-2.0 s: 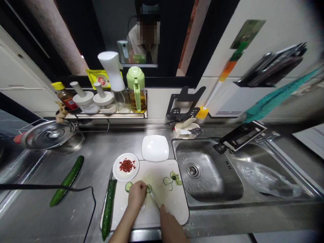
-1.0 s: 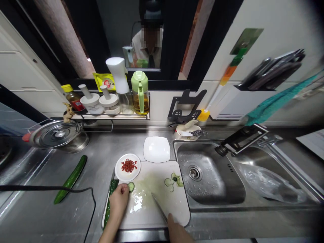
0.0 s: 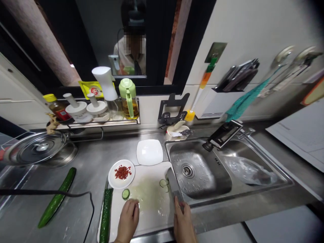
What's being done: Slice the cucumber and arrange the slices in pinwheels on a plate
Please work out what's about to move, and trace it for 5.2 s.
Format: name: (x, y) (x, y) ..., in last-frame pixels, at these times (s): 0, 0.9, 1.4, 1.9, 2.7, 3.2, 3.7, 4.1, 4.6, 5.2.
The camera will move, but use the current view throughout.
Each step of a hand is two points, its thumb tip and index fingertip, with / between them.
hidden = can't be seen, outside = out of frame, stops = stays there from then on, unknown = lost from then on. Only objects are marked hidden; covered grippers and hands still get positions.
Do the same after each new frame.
kitchen knife with black handle: (174, 187) (172, 187) (171, 175) stops
white square plate: (150, 152) (150, 152) (150, 152) (151, 151) (154, 179) (153, 184) stops
left hand: (137, 205)/(139, 202) (137, 205)/(140, 204) (140, 175)/(139, 167) (143, 156)/(140, 156) (138, 191)/(138, 187) (138, 197)/(136, 193) (138, 200)/(136, 194) (125, 193)/(122, 190) (123, 194)/(124, 191) (123, 195)/(124, 191)
right hand: (179, 216)/(174, 198) (178, 208)/(172, 193) (169, 176)/(169, 168) (160, 153)/(162, 152) (171, 179)/(168, 179) (171, 184)/(168, 184) (170, 186)/(168, 186) (170, 189)/(168, 185) (170, 192)/(168, 186) (169, 193)/(168, 186)

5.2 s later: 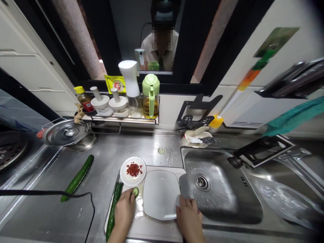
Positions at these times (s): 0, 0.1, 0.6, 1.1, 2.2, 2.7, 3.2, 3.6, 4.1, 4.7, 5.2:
thin cucumber slice: (136, 192) (136, 192) (136, 191) (136, 192) (157, 199) (161, 200) (163, 186) (162, 180) stops
left hand: (131, 194)/(133, 190) (131, 194)/(133, 190) (132, 193)/(133, 190) (132, 193)/(135, 191) (154, 189)/(154, 194) (160, 192)/(159, 190) (160, 179)/(162, 179) (159, 174)/(161, 175) (159, 174)/(160, 174) (156, 186)/(163, 176) (156, 185)/(162, 176)
right hand: (181, 206)/(179, 197) (181, 207)/(179, 198) (180, 207)/(179, 198) (181, 207)/(178, 199) (162, 198)/(160, 199) (166, 198)/(163, 200) (169, 187)/(167, 187) (168, 182)/(165, 183) (168, 182)/(165, 183) (165, 195)/(161, 185) (164, 194)/(162, 184)

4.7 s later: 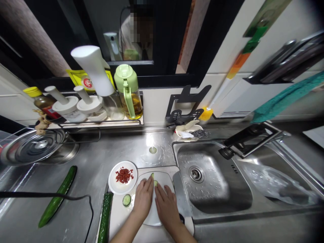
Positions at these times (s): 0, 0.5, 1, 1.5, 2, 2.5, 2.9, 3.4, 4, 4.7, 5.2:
thin cucumber slice: hidden hidden hidden (126, 200) (127, 200) (143, 203) (148, 202) (153, 200) (153, 180) stops
left hand: (149, 189)/(155, 177) (149, 189)/(155, 177) (148, 189)/(154, 178) (123, 203)/(122, 196) (123, 203)/(125, 200) (141, 204)/(139, 205) (146, 194)/(148, 202) (153, 200)/(153, 195) (149, 183)/(148, 181) stops
right hand: (159, 198)/(154, 187) (158, 196)/(155, 186) (159, 198)/(155, 187) (162, 203)/(159, 193) (162, 208)/(158, 197) (149, 204)/(144, 195) (152, 200)/(150, 203) (158, 198)/(155, 200) (160, 178)/(157, 180) (159, 175)/(158, 178) (158, 175)/(158, 177)

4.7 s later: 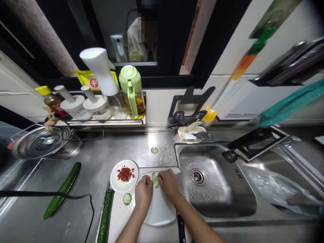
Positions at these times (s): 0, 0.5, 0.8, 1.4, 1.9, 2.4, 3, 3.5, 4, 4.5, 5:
thin cucumber slice: hidden hidden hidden (127, 199) (126, 199) (127, 199) (128, 199) (133, 204) (151, 205) (160, 206) (167, 198)
left hand: (149, 181)/(151, 180) (150, 182)/(151, 181) (150, 181)/(151, 183) (123, 197)/(123, 193) (124, 202)/(126, 196) (123, 203)/(126, 195) (124, 203)/(127, 196) (131, 203)/(131, 203) (148, 194)/(149, 203) (160, 205)/(158, 200) (162, 198)/(165, 199)
right hand: (160, 175)/(159, 178) (159, 175)/(159, 178) (159, 175)/(159, 178) (164, 200)/(162, 204) (160, 212)/(157, 215) (159, 214)/(157, 217) (159, 213)/(157, 216) (151, 210)/(148, 207) (154, 201)/(154, 204) (164, 204)/(163, 206) (173, 192)/(171, 194)

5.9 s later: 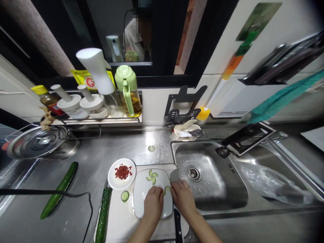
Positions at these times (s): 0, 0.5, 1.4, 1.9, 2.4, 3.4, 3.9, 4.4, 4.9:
thin cucumber slice: hidden hidden (125, 196) (125, 196) (125, 196) (153, 209) (160, 211) (165, 200) (166, 192)
left hand: (160, 192)/(164, 193) (161, 192)/(165, 194) (160, 192)/(163, 194) (124, 198)/(124, 193) (123, 199)/(124, 194) (150, 201)/(151, 207) (161, 206)/(159, 201) (162, 194)/(161, 193) (161, 186)/(163, 186)
right hand: (172, 187)/(171, 190) (175, 204)/(168, 192) (170, 202)/(168, 190) (163, 213)/(159, 204) (160, 216)/(156, 206) (157, 209)/(155, 213) (164, 211)/(161, 214) (171, 203)/(170, 206) (172, 196)/(168, 195)

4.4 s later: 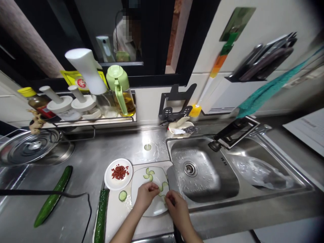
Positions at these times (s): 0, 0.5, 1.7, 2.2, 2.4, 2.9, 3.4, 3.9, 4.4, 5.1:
thin cucumber slice: (162, 196) (163, 188) stops
thin cucumber slice: hidden hidden hidden (123, 195) (123, 195) (122, 195) (123, 195) (127, 201) (143, 205) (148, 207)
left hand: (160, 189)/(158, 189) (158, 182)/(160, 183) (158, 182)/(160, 184) (154, 181)/(157, 184) (139, 187)/(141, 188) (120, 198)/(120, 191) (119, 199)/(121, 192) (127, 199)/(126, 200) (142, 198)/(142, 204) (147, 199)/(146, 196)
right hand: (168, 197)/(167, 200) (169, 191)/(165, 191) (166, 190)/(164, 192) (168, 193)/(165, 196) (165, 200)/(163, 202) (156, 208)/(154, 210) (155, 210)/(152, 213) (150, 209)/(146, 209) (149, 201)/(146, 204) (155, 206)/(152, 205)

